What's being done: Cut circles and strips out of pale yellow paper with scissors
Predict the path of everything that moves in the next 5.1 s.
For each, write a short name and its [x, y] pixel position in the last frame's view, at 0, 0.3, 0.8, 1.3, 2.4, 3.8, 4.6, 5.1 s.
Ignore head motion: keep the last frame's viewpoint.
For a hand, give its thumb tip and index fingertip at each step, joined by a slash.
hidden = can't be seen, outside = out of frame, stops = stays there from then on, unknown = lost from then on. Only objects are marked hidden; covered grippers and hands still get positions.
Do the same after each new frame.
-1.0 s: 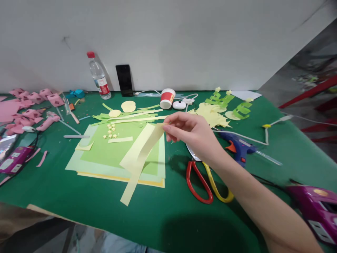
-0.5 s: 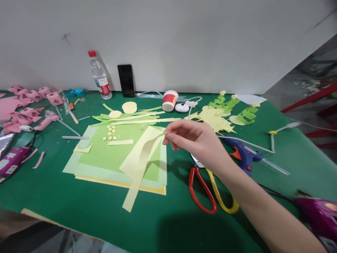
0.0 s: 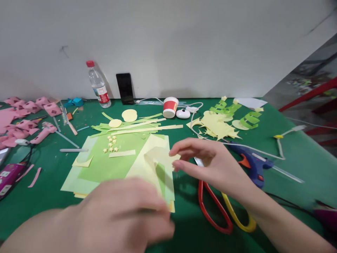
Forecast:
long pale yellow paper strip: [152, 160] [153, 158] [147, 153] [145, 181] [135, 183] [140, 174] [141, 179] [144, 183]
right hand: [171, 161]/[171, 158] [172, 156]/[172, 134] [169, 156]/[173, 135] [168, 153]/[172, 156] [170, 150]/[169, 154] [167, 156]/[165, 159] [169, 157]/[168, 161] [167, 156]/[166, 160]

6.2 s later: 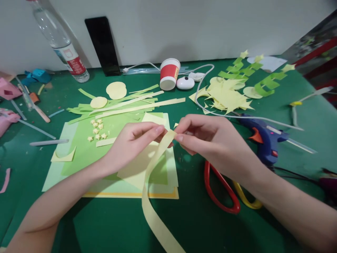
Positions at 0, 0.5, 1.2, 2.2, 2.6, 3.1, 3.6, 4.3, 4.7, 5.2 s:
long pale yellow paper strip: [145, 191] [146, 189] [140, 183] [135, 178] [127, 186] [125, 183] [134, 182] [170, 146] stops
left hand: [166, 127]/[171, 141] [172, 138]/[169, 145] [177, 151]/[176, 160] [178, 155]/[180, 166] [184, 169]/[175, 178] [175, 157]/[175, 169] [181, 154]/[181, 169] [182, 152]/[178, 163] [180, 152]/[178, 160] [180, 154]/[177, 162]
right hand: [176, 140]/[180, 144] [174, 138]/[177, 142] [171, 138]/[183, 151] [174, 143]/[187, 153] [178, 160]/[197, 167] [196, 128]/[206, 144] [178, 142]/[208, 157] [219, 118]/[242, 140] [225, 116]/[247, 138] [223, 117]/[239, 138]

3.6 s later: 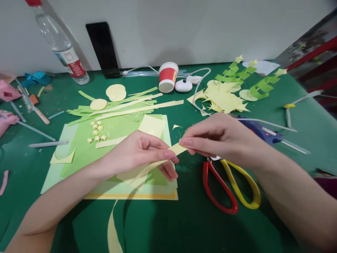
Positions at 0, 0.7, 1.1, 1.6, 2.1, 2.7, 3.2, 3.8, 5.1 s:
long pale yellow paper strip: [134, 183] [169, 147] [172, 144] [171, 146] [173, 156] [174, 161] [167, 148] [171, 158] [171, 167]
left hand: [179, 155]/[180, 169] [180, 153]/[177, 164] [179, 153]/[177, 160] [178, 155]/[176, 162] [181, 164]/[173, 172] [183, 171]/[178, 177] [174, 159]/[169, 166] [174, 162]/[172, 168] [172, 172]/[170, 190]
right hand: [176, 143]/[205, 158] [215, 120]/[237, 141] [220, 118]/[242, 139] [219, 119]/[235, 140] unknown

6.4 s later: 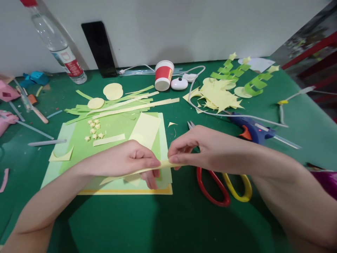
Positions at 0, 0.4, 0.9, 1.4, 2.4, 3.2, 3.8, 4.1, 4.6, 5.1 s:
long pale yellow paper strip: [164, 164] [170, 161] [169, 166] [187, 153] [232, 145] [210, 150] [179, 143] [159, 154] [165, 170] [174, 178]
left hand: [166, 166]/[164, 188] [161, 165]/[162, 185] [160, 172]/[154, 192] [132, 150]/[128, 169] [155, 158]/[158, 156] [124, 121]/[125, 124] [152, 153]/[152, 160] [150, 156]/[144, 173] [145, 155]/[141, 171] [151, 177]/[148, 191]
right hand: [169, 162]/[178, 175] [178, 159]/[184, 170] [172, 167]/[184, 181] [197, 149]/[209, 167] [169, 153]/[167, 170] [189, 148]/[197, 173] [159, 150]/[155, 153] [165, 154]/[164, 159] [157, 153]/[155, 154] [173, 168]/[172, 180]

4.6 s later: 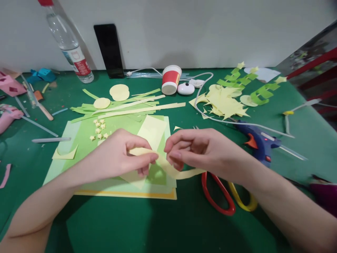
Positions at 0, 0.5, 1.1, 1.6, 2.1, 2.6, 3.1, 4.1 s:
long pale yellow paper strip: [176, 174] [189, 182] [212, 179] [185, 148] [172, 158] [183, 152] [187, 145] [171, 162]
left hand: [156, 157]/[151, 174] [165, 180]/[161, 195] [152, 158]/[153, 173] [154, 145]/[153, 154] [172, 158]/[172, 170] [144, 142]/[146, 149] [128, 127]/[131, 126] [151, 154]/[141, 162]
right hand: [168, 157]/[167, 157] [186, 173]/[186, 185] [221, 178]/[211, 186] [186, 144]/[188, 151] [167, 158]/[170, 162] [182, 152]/[188, 159] [190, 148]/[197, 155] [176, 163]/[184, 173]

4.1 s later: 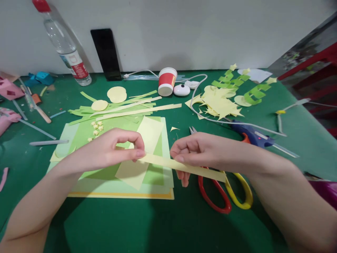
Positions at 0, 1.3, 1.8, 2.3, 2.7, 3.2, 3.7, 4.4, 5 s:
long pale yellow paper strip: [166, 162] [153, 163] [145, 172] [137, 167] [129, 156] [136, 164] [126, 160] [132, 154] [130, 149]
left hand: [147, 155]/[137, 163] [148, 159]/[138, 167] [165, 181]/[158, 188] [162, 165]/[149, 187] [152, 160]/[138, 183] [161, 159]/[155, 180] [150, 155]/[143, 174] [154, 152]/[164, 140] [151, 146]/[154, 149]
right hand: [171, 163]/[179, 173] [169, 167]/[173, 173] [172, 175]/[172, 179] [173, 174]/[175, 177] [177, 168]/[184, 167] [152, 160]/[160, 162] [175, 155]/[180, 158] [177, 139]/[177, 147] [178, 152]/[179, 169]

